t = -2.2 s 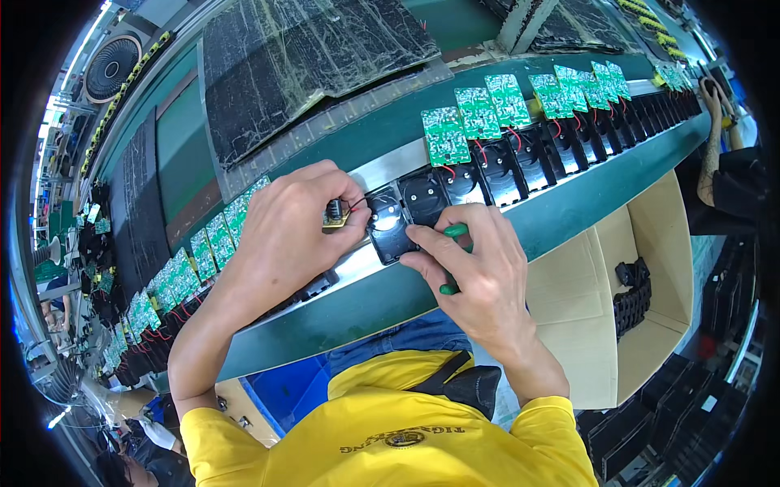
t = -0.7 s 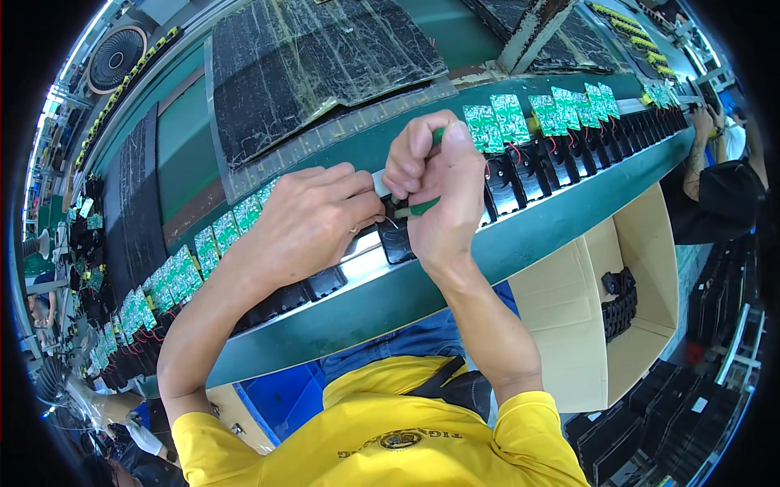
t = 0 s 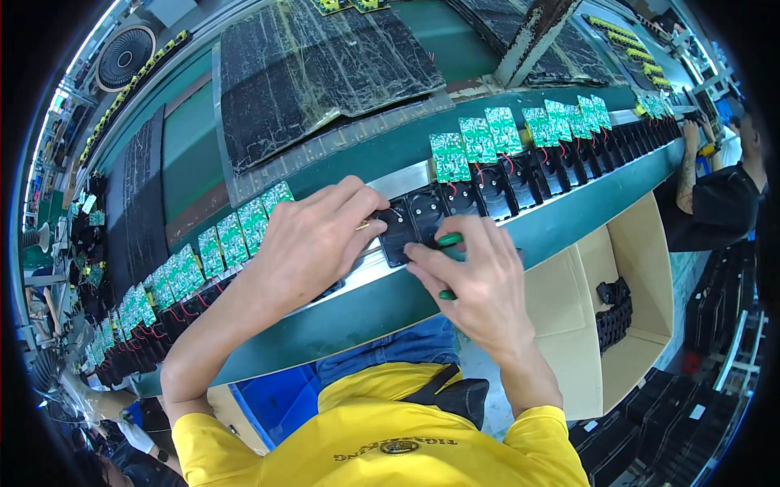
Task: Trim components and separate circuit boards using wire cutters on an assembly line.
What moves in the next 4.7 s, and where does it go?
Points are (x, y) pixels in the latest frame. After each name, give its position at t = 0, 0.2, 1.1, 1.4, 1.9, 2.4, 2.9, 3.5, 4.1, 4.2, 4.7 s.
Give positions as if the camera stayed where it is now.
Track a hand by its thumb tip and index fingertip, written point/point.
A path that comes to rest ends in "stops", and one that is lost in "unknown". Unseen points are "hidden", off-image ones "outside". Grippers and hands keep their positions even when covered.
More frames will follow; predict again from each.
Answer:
green-handled wire cutters: (447, 258) (438, 264) (439, 266) (445, 251) (462, 207) (422, 190) (431, 197) (433, 268) (556, 229) (545, 228) (551, 231)
green circuit board with wires: (358, 225) (358, 232) (365, 225) (369, 229) hidden hidden hidden (371, 174) (319, 192) stops
black plastic housing: (397, 234) (397, 234) (399, 235) (400, 237) (403, 241) (403, 241) (403, 241) (389, 249) (349, 252) stops
left hand: (368, 225)/(368, 224) (373, 223)/(373, 222) (379, 220)/(377, 219) (382, 221)/(380, 222) (383, 224)/(378, 226) (385, 227)/(382, 225) (380, 227)/(378, 219) (385, 214)/(387, 194) (363, 110)/(367, 82) (359, 55)/(362, 31) (382, 24)/(378, 10)

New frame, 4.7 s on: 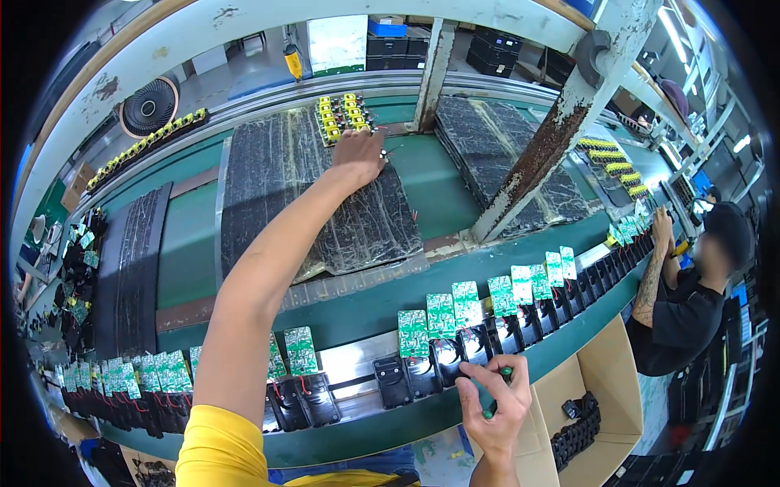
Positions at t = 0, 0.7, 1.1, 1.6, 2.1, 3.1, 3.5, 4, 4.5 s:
green-handled wire cutters: (498, 387) (461, 415) (439, 435) (439, 403) (426, 402) (426, 402) (464, 399) (417, 361) (407, 369)
green circuit board with wires: (369, 144) (374, 407) (349, 418) (337, 363) (349, 357) (360, 356) (348, 366) hidden hidden
left hand: (375, 160)/(373, 143) (373, 433)/(411, 350) (379, 424)/(384, 418) (367, 377)/(360, 370) (365, 365)/(360, 360) (372, 363)/(367, 359) (360, 367)/(363, 366) stops
right hand: (459, 387)/(462, 367) (395, 440)/(400, 418) (407, 437)/(415, 426) (404, 404)/(414, 388) (399, 400)/(404, 385) (399, 401)/(404, 384) (426, 403)/(430, 369) (444, 322)/(415, 326) (419, 335)/(402, 338)

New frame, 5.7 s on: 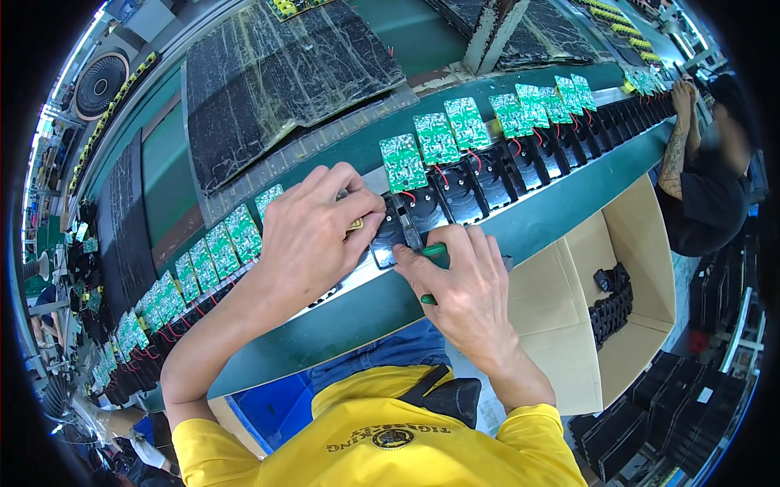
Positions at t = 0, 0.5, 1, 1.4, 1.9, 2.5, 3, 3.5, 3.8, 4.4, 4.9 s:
green-handled wire cutters: hidden (425, 258) (425, 258) (426, 258) (455, 250) (394, 184) (403, 202) (433, 265) (464, 281) (413, 329) (487, 281)
green circuit board with wires: (353, 224) (353, 222) (353, 224) (358, 226) hidden hidden hidden (348, 182) (284, 193) (243, 203) (243, 203)
black plastic housing: hidden (387, 236) (388, 236) (388, 236) (391, 242) (391, 242) (391, 242) (378, 237) (342, 256) (276, 277) (276, 277)
left hand: (367, 215)/(369, 212) (368, 215)/(371, 212) (367, 216)/(368, 212) (368, 216)/(367, 212) (367, 225)/(365, 222) (373, 226)/(367, 221) (371, 227)/(366, 219) (350, 186)/(353, 154) (354, 232)/(355, 201) (444, 336)/(429, 243) (472, 277)/(470, 248)

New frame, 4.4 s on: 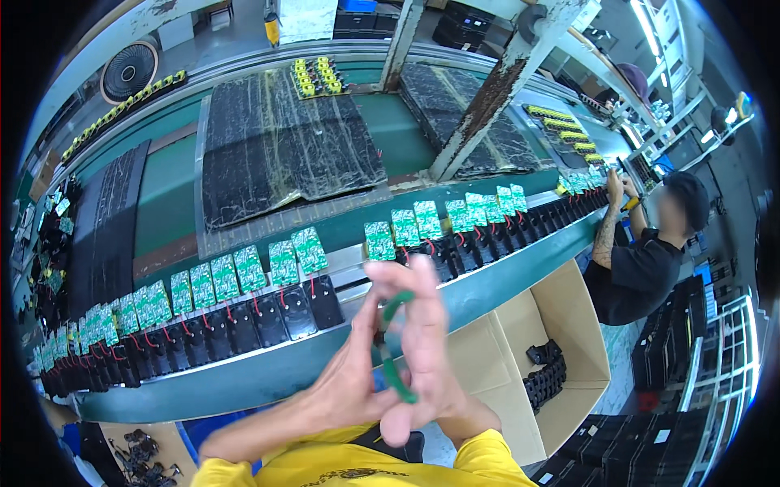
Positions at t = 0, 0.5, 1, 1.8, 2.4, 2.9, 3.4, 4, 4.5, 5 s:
green-handled wire cutters: (390, 343) (432, 340) (428, 345) (494, 304) (478, 315) (458, 328) (462, 325) (463, 328) (478, 317) (407, 401)
bunch of green circuit boards with black housings: (505, 222) (505, 222) (505, 222) (487, 225) (469, 233) (449, 238) (467, 230) (457, 241) (454, 237) (480, 238)
left hand: (403, 367)/(399, 295) (420, 337)/(420, 314) (420, 340)/(417, 320) (488, 300)/(485, 281) (467, 306)/(463, 286) (448, 316)/(445, 294) (451, 318)/(447, 299) (455, 321)/(451, 301) (473, 335)/(465, 319) (414, 399)/(407, 382)
right hand: (370, 409)/(385, 265) (379, 266)/(370, 214) (376, 260)/(368, 210) (475, 212)/(475, 180) (448, 251)/(440, 201) (421, 259)/(415, 203) (456, 249)/(447, 184) (442, 261)/(427, 208) (448, 260)/(438, 206) (464, 236)/(474, 180)

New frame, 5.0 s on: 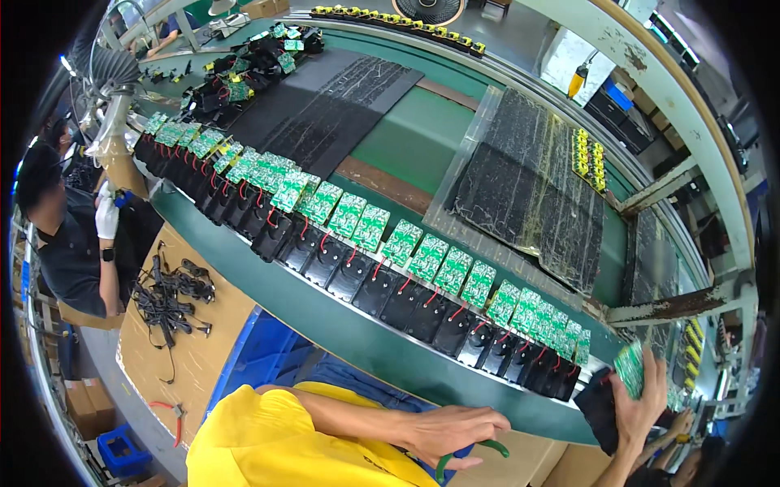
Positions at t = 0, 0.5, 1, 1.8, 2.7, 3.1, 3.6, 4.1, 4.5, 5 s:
green-handled wire cutters: (469, 454) (368, 428) (304, 329) (374, 376) (346, 351) (355, 349) (356, 346) (502, 415) (565, 457) (630, 429)
bunch of green circuit boards with black housings: (617, 392) (316, 252) (296, 232) (351, 249) (351, 249) (351, 249) (351, 249) hidden hidden hidden
bunch of green circuit boards with black housings: (536, 343) (536, 343) (536, 343) (529, 343) (559, 365) (460, 310) (445, 296) hidden hidden hidden
long row of green circuit boards with black housings: (314, 229) (314, 229) (314, 229) (314, 229) (314, 229) (314, 229) (314, 229) (314, 229) (357, 238) (305, 211)
left hand: (474, 457)/(484, 443) (395, 424)/(395, 404) (331, 318)/(310, 297) (402, 369)/(396, 347) (369, 330)/(369, 313) (371, 329)/(373, 313) (368, 328)/(372, 312) (485, 416)/(498, 390) (505, 358)/(512, 349) (424, 319)/(437, 316)
right hand: (603, 378)/(639, 348) (341, 235)/(373, 198) (327, 226)/(357, 192) (492, 341)/(528, 269) (540, 357)/(573, 319) (447, 301)/(482, 264) (420, 278)/(458, 239) (486, 436)/(535, 379) (583, 443)/(587, 438) (631, 417)/(631, 414)

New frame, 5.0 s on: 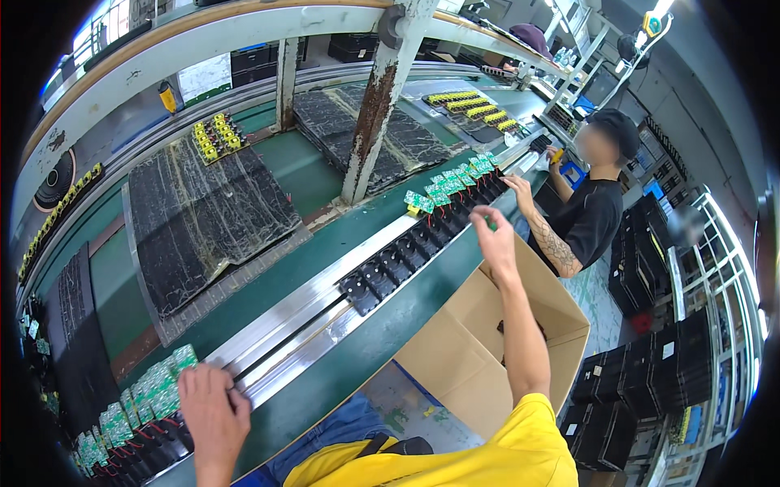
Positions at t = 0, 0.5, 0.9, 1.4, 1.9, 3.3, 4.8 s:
green-handled wire cutters: (490, 222) (496, 186) (483, 196) (456, 227) hidden hidden (340, 373)
long row of green circuit boards with black housings: (134, 426) (94, 464) stops
row of black housings, some with circuit boards: (427, 234) (414, 256) (395, 269) (325, 325) (336, 322) stops
batch of circuit boards with yellow transformers: (218, 138) (218, 138) (218, 138) (218, 138) (218, 138) (226, 199) (158, 296)
circuit board with yellow transformer: hidden hidden hidden hidden hidden (265, 194) (275, 398)
left hand: (235, 396)/(230, 388) (151, 449)/(151, 444) (184, 417)/(181, 402) (211, 411)/(193, 390) (185, 182)/(178, 167) (247, 186)/(237, 164) (290, 412)/(276, 390)
right hand: (476, 217)/(475, 214) (491, 187)/(496, 182) (478, 200)/(483, 190) (444, 234)/(449, 215) (283, 244)/(284, 215) (282, 246)/(268, 214) (290, 380)/(270, 375)

